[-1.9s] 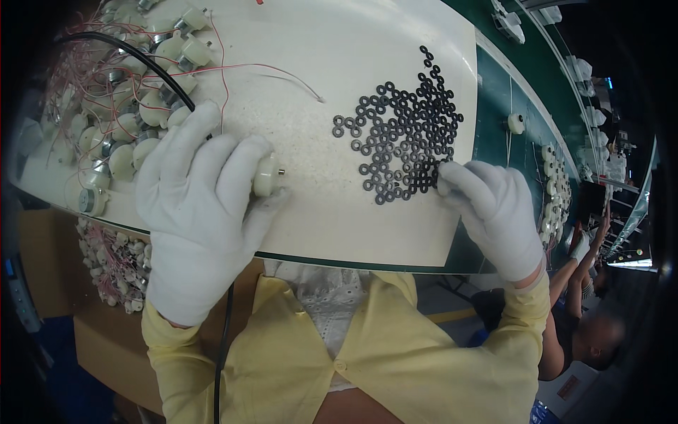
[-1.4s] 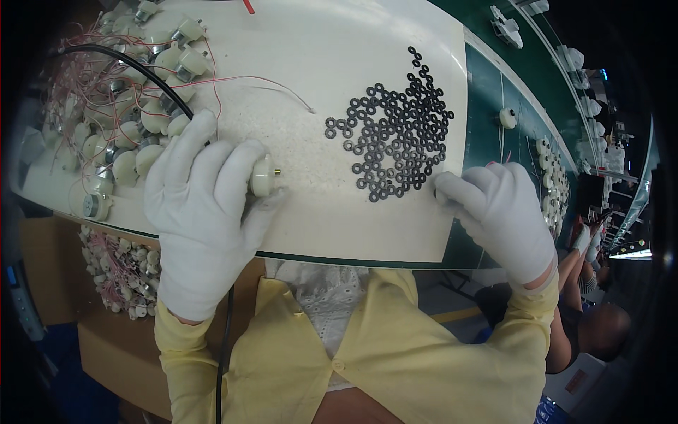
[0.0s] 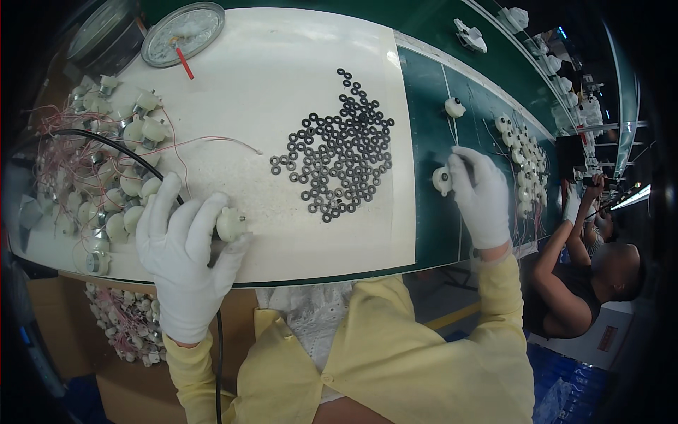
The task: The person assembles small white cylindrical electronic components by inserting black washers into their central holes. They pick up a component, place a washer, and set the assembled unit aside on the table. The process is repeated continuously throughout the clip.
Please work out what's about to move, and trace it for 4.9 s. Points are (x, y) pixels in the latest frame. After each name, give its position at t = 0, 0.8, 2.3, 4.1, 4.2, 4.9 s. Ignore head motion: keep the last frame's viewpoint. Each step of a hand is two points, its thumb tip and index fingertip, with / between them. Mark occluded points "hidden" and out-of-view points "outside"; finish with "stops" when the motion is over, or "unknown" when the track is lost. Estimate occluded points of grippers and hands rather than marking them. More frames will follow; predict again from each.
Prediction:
white cylindrical motor with wires: (443, 180) (455, 131) stops
white cylindrical motor with wires: (229, 223) (312, 298) (392, 198) (435, 203) (435, 202) (466, 147)
white cylindrical motor with wires: hidden hidden (177, 255) (177, 249) (177, 247) (158, 284)
left hand: (240, 235)/(217, 198) (332, 309)/(289, 238) (187, 250)/(169, 218) (180, 250)/(165, 218) (180, 250)/(165, 218) (147, 291)/(133, 247)
right hand: (449, 165)/(453, 154) (322, 300)/(325, 270) (400, 211)/(389, 179) (440, 199)/(443, 183) (436, 201)/(440, 186) (455, 248)/(472, 222)

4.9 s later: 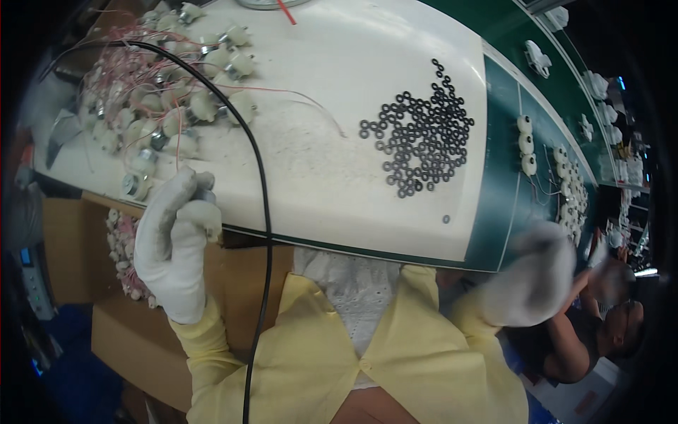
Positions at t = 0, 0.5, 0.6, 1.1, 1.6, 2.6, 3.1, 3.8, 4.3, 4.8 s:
white cylindrical motor with wires: (208, 219) (279, 304) (313, 313) (584, 325) (469, 226) (458, 225) (455, 223) (487, 211) (517, 152) (517, 152)
white cylindrical motor with wires: (239, 108) (239, 108) (239, 108) (239, 108) (242, 87) (247, 130) (253, 133) (244, 139) (302, 274) (466, 220)
left hand: (195, 223)/(187, 175) (288, 332)/(273, 214) (312, 314)/(299, 217) (230, 178)/(231, 140) (249, 110)/(254, 77) (247, 132)/(233, 80) (254, 134)/(244, 81) (255, 146)/(230, 96) (298, 258)/(269, 205) (398, 260)/(390, 219)
right hand: (514, 249)/(534, 227) (293, 326)/(258, 294) (312, 329)/(279, 287) (584, 316)/(596, 302) (461, 238)/(469, 211) (461, 235)/(457, 214) (464, 231)/(454, 212) (483, 208)/(492, 195) (430, 260)/(453, 249) (490, 231)/(444, 175)

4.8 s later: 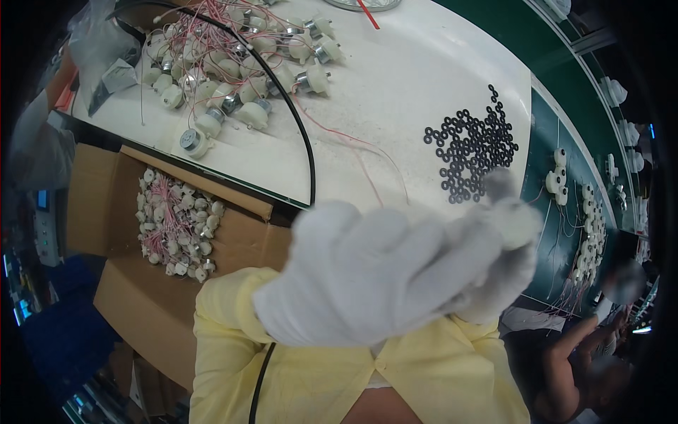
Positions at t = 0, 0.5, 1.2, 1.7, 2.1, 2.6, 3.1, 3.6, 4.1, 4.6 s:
white cylindrical motor with wires: (513, 226) (507, 235) (492, 206) (485, 225) (486, 230) (502, 234) (516, 238) (556, 207) stops
white cylindrical motor with wires: (194, 142) (237, 143) (285, 163) (286, 163) (284, 162) (282, 160) (277, 162) (271, 172) (342, 288) (576, 249)
left hand: (451, 253)/(452, 212) (235, 151)/(240, 114) (285, 156)/(279, 141) (283, 157)/(280, 140) (281, 157)/(278, 140) (276, 150)/(269, 136) (275, 152)/(268, 138) (269, 180)/(271, 145) (330, 305)/(323, 206) (379, 233)/(395, 206)
right hand: (529, 242)/(498, 185) (511, 231)/(507, 217) (494, 209)/(494, 189) (482, 234)/(489, 211) (482, 241)/(488, 217) (504, 228)/(504, 216) (513, 243)/(528, 227) (547, 227)/(554, 211) (385, 296)/(381, 293) (564, 289)/(549, 244)

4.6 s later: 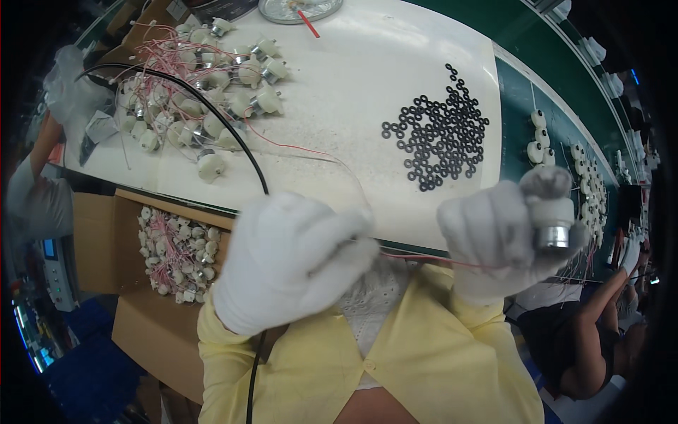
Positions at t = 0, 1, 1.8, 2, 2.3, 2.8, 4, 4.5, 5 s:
white cylindrical motor with wires: (551, 217) (493, 183) (490, 171) (490, 172) (490, 181) (489, 183) (543, 188) (544, 184) (545, 180)
white cylindrical motor with wires: (211, 166) (243, 149) hidden hidden hidden hidden (254, 195) (469, 172) (502, 236)
white cylindrical motor with wires: (266, 101) (266, 101) (266, 101) (266, 101) (266, 101) (266, 101) (266, 101) (266, 101) (281, 92)
left hand: (344, 238)/(351, 209) (290, 139)/(286, 128) (294, 138)/(290, 123) (293, 137)/(290, 123) (294, 137)/(290, 122) (293, 138)/(291, 120) (283, 171)/(267, 127) (467, 203)/(476, 131) (302, 97)/(296, 87)
right hand: (552, 263)/(513, 218) (491, 195)/(496, 166) (490, 182)/(490, 158) (489, 184)/(490, 162) (493, 195)/(492, 169) (490, 182)/(491, 173) (530, 201)/(531, 182) (483, 291)/(452, 203) (486, 252)/(484, 211)

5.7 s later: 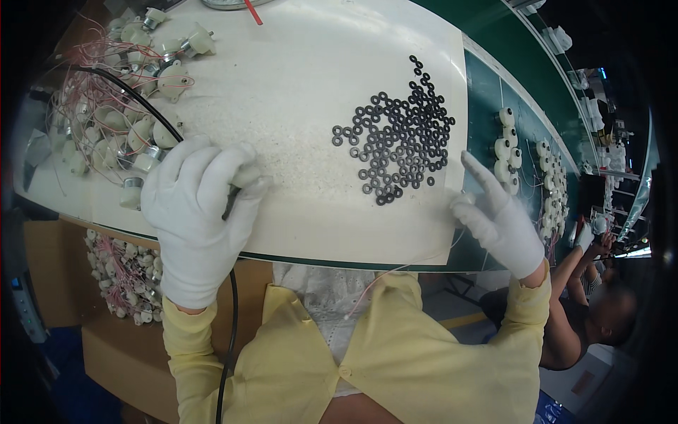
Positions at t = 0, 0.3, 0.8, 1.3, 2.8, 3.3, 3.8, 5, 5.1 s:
white cylindrical motor with wires: (464, 206) (466, 199) (454, 186) (450, 190) (470, 210) (500, 192) stops
white cylindrical motor with wires: (245, 175) (245, 178) (247, 182) (247, 181) (239, 181) (240, 177) (292, 263) (446, 208) (447, 209)
small black washer: (430, 180) (430, 180) (430, 180) (430, 180) (430, 180) (506, 188) hidden hidden hidden
left hand: (252, 180)/(243, 149) (247, 185)/(243, 152) (242, 191)/(242, 154) (241, 190)/(241, 154) (242, 185)/(237, 152) (250, 185)/(239, 146) (305, 282)/(253, 182) (255, 141)/(274, 102) (261, 179)/(288, 123)
right hand: (457, 214)/(461, 159) (458, 203)/(460, 169) (453, 191)/(456, 172) (450, 209)/(451, 172) (491, 210)/(495, 192) (486, 205)/(497, 201) (395, 281)/(435, 229) (442, 213)/(445, 191) (442, 215)/(446, 188)

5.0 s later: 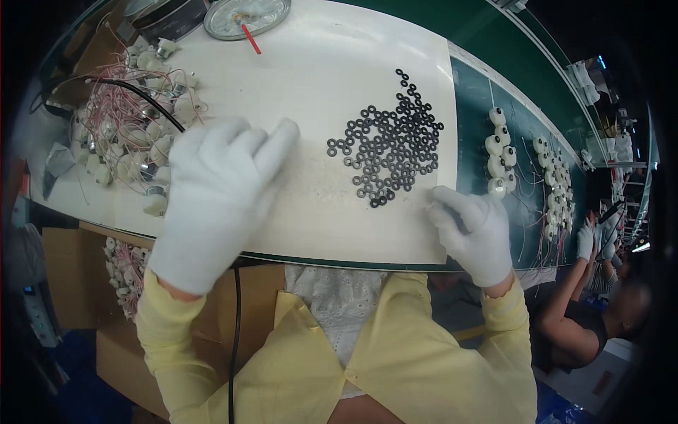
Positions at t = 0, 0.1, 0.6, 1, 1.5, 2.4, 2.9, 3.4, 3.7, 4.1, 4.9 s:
white cylindrical motor with wires: (443, 210) (444, 211) (436, 200) (441, 197) (426, 196) (440, 207) (437, 207) (458, 225) (456, 223) (497, 226) (504, 199)
white cylindrical motor with wires: hidden (264, 192) (274, 191) (277, 190) (276, 190) (272, 190) (272, 189) (268, 185) (264, 183) (261, 182) (262, 190)
left hand: (261, 157)/(275, 122) (267, 190)/(287, 139) (272, 195)/(278, 143) (273, 195)/(279, 143) (273, 196)/(279, 142) (273, 195)/(277, 143) (273, 194)/(277, 141) (269, 194)/(274, 141) (266, 192)/(271, 140) (264, 187)/(266, 140) (265, 194)/(266, 154)
right hand: (440, 216)/(440, 194) (439, 217)/(441, 191) (440, 210)/(439, 187) (438, 212)/(443, 188) (436, 205)/(424, 185) (453, 211)/(443, 199) (443, 211)/(443, 201) (468, 217)/(468, 206) (459, 229)/(482, 198) (481, 233)/(499, 207) (535, 177)/(533, 162)

